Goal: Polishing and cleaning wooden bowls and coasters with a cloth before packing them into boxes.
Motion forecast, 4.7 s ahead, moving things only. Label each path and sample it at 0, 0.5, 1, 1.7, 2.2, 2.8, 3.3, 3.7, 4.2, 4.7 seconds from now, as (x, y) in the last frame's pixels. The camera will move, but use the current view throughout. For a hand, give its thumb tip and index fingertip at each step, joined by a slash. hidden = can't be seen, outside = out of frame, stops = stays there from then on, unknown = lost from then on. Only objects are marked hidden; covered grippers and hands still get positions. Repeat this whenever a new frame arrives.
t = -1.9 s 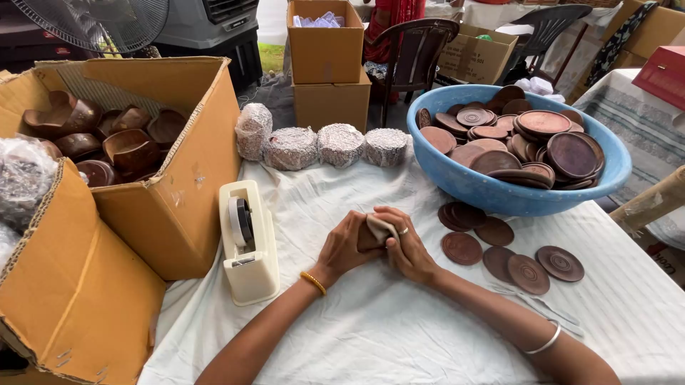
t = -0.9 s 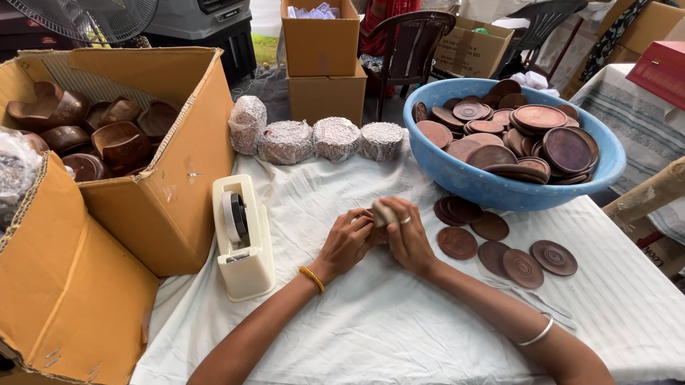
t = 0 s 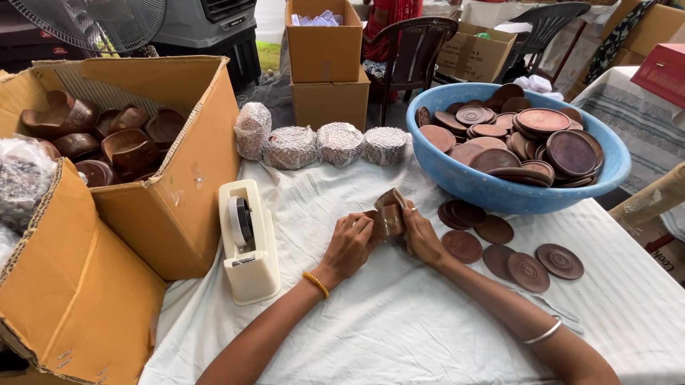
brown wooden bowl-shaped coaster holder: (384, 221) (377, 237) (386, 220) (379, 239) (382, 234) (385, 229) (375, 224) (385, 223) (378, 228) (379, 224)
beige polishing cloth: (396, 203) (369, 230) (398, 201) (378, 224) (371, 227) (397, 216) (376, 241) (405, 222) (374, 206) (382, 205)
left hand: (378, 241)/(373, 226) (377, 245)/(378, 230) (380, 241)/(377, 228) (387, 250)/(385, 238) (377, 246)/(373, 238) (376, 246)/(375, 239) (381, 248)/(385, 235) (399, 241)/(377, 253) (368, 207)/(388, 218) (399, 240)/(387, 219)
right hand: (400, 211)/(392, 191) (380, 250)/(368, 225) (410, 208)/(397, 209) (393, 233)/(378, 214) (378, 246)/(366, 228) (407, 215)/(395, 199) (386, 243)/(374, 221) (416, 211)/(400, 195) (385, 217)/(373, 195) (395, 218)/(386, 196)

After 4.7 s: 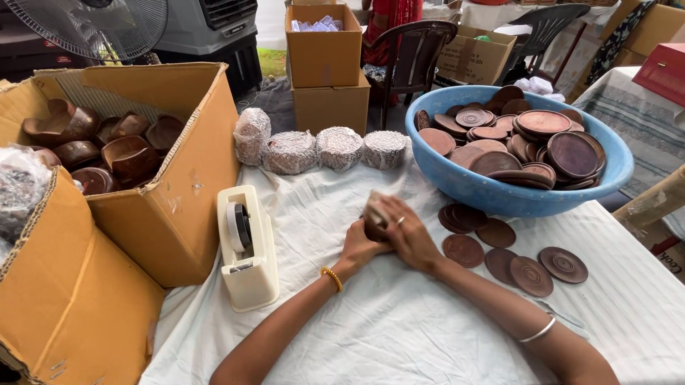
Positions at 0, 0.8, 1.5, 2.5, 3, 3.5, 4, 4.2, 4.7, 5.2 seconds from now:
brown wooden bowl-shaped coaster holder: (375, 229) (384, 212) (379, 210) (381, 210) (377, 226) (381, 239) (389, 209) (382, 240) (370, 219) (368, 215)
beige polishing cloth: (377, 211) (370, 220) (366, 225) (369, 221) (381, 209) (377, 213) (362, 225) (378, 215) (370, 221) (373, 220)
left hand: (395, 245)/(383, 224) (391, 247)/(384, 237) (388, 242)/(381, 228) (387, 246)/(382, 234) (395, 251)/(389, 236) (394, 252)/(389, 242) (385, 245)/(377, 222) (392, 251)/(389, 244) (385, 240)/(378, 232) (385, 239)/(377, 233)
right hand: (390, 223)/(381, 202) (381, 237)/(368, 214) (380, 239)/(366, 220) (382, 236)/(370, 213) (393, 216)/(384, 196) (389, 223)/(380, 199) (376, 243)/(361, 222) (390, 224)/(380, 200) (380, 230)/(368, 207) (381, 230)/(371, 206)

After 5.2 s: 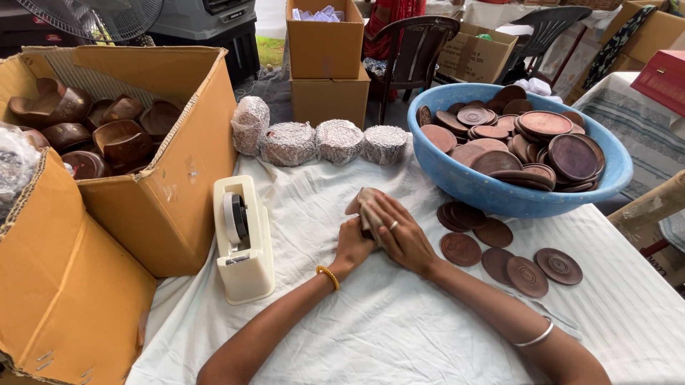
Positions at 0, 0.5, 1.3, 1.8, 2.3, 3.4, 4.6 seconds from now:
brown wooden bowl-shaped coaster holder: (366, 211) (383, 214) (378, 216) (371, 207) (384, 213) (367, 207) (374, 212)
beige polishing cloth: (371, 216) (398, 209) (386, 217) (389, 206) (400, 207) (383, 202) (389, 202)
left hand: (382, 235)/(375, 229) (396, 253)/(382, 251) (386, 247)/(382, 250) (386, 235)/(378, 232) (393, 248)/(383, 245) (384, 235)/(377, 231) (390, 240)/(382, 233)
right hand: (380, 226)/(370, 201) (408, 202)/(395, 211) (390, 227)/(385, 195) (394, 212)/(393, 185) (406, 204)/(399, 189) (388, 224)/(384, 192) (398, 210)/(392, 185)

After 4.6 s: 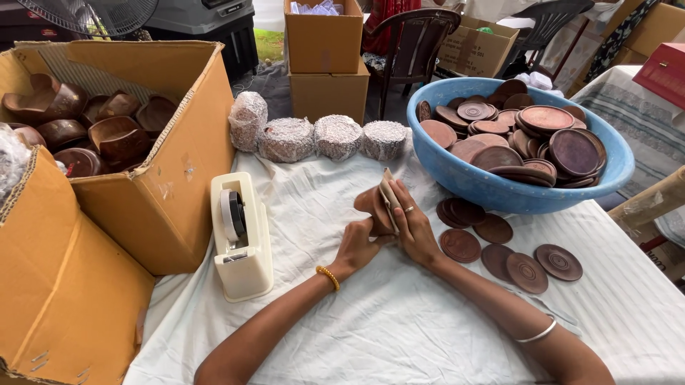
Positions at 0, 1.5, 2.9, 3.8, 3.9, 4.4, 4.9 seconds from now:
brown wooden bowl-shaped coaster holder: (375, 210) hidden (398, 224) (399, 221) (402, 222) (383, 219) (371, 211)
beige polishing cloth: (390, 199) (379, 224) (412, 215) (415, 215) (416, 214) (405, 219) (397, 224)
left hand: (391, 238)/(383, 231) (386, 245)/(384, 237) (391, 245)/(390, 246) (390, 244)/(391, 245) (390, 241)/(393, 241) (399, 235)/(375, 190) (388, 215)/(360, 191)
right hand: (398, 207)/(392, 182) (376, 244)/(373, 216) (415, 203)/(399, 199) (424, 201)/(402, 195) (428, 200)/(406, 196) (414, 208)/(403, 194) (391, 220)/(386, 216)

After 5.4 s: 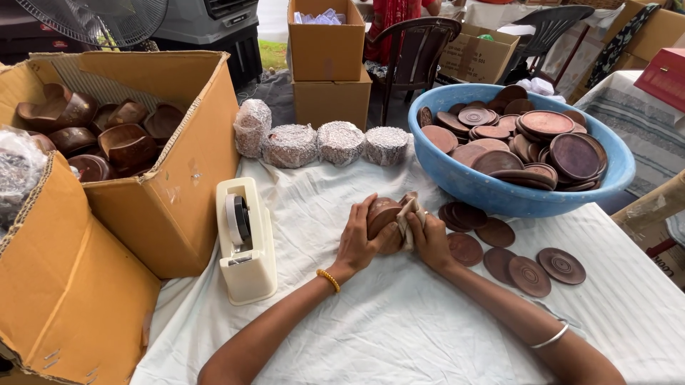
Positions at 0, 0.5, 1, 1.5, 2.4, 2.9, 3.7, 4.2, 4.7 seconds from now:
brown wooden bowl-shaped coaster holder: (384, 220) (375, 217) (388, 238) (381, 230) (390, 219) (389, 222) stops
beige polishing cloth: (409, 218) (395, 225) (410, 233) (402, 228) (412, 215) (394, 240) (399, 222) (384, 236) (396, 222)
left hand: (395, 225)/(373, 193) (377, 210)/(366, 202) (396, 230)/(378, 216) (381, 215)/(368, 206) (399, 241)/(388, 226) (394, 255)/(389, 238) (398, 254)/(378, 244) (384, 251)/(376, 247) (396, 253)/(375, 246)
right hand: (409, 214)/(408, 218) (392, 230)/(391, 227) (406, 223)/(397, 208) (395, 226)/(392, 217) (407, 217)/(403, 203) (394, 267)/(386, 225) (411, 218)/(403, 201) (380, 252)/(373, 226) (408, 216)/(396, 199)

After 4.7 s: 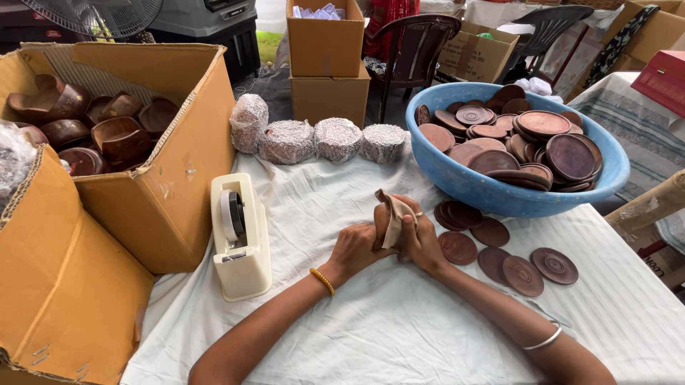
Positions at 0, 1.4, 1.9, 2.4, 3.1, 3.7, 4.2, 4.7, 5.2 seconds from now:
brown wooden bowl-shaped coaster holder: (383, 222) (383, 234) (386, 231) (386, 222) (372, 214) (377, 219) (380, 223) (368, 215) (371, 221)
beige polishing cloth: (394, 219) (397, 231) (402, 224) (401, 230) (383, 236) (383, 246) (380, 246) (390, 233) (377, 249)
left hand: (394, 251)/(373, 243) (389, 253)/(382, 239) (388, 239)/(378, 207) (399, 257)/(381, 197) (360, 206)/(375, 193) (372, 214)/(376, 197) (373, 224)/(380, 196) (358, 207)/(366, 193) (362, 208)/(374, 198)
right hand: (407, 214)/(395, 196) (401, 216)/(395, 212) (416, 204)/(402, 218) (408, 210)/(392, 213) (387, 246)/(380, 233) (377, 248)/(368, 238) (389, 252)/(376, 241) (403, 227)/(397, 219) (384, 252)/(368, 239)

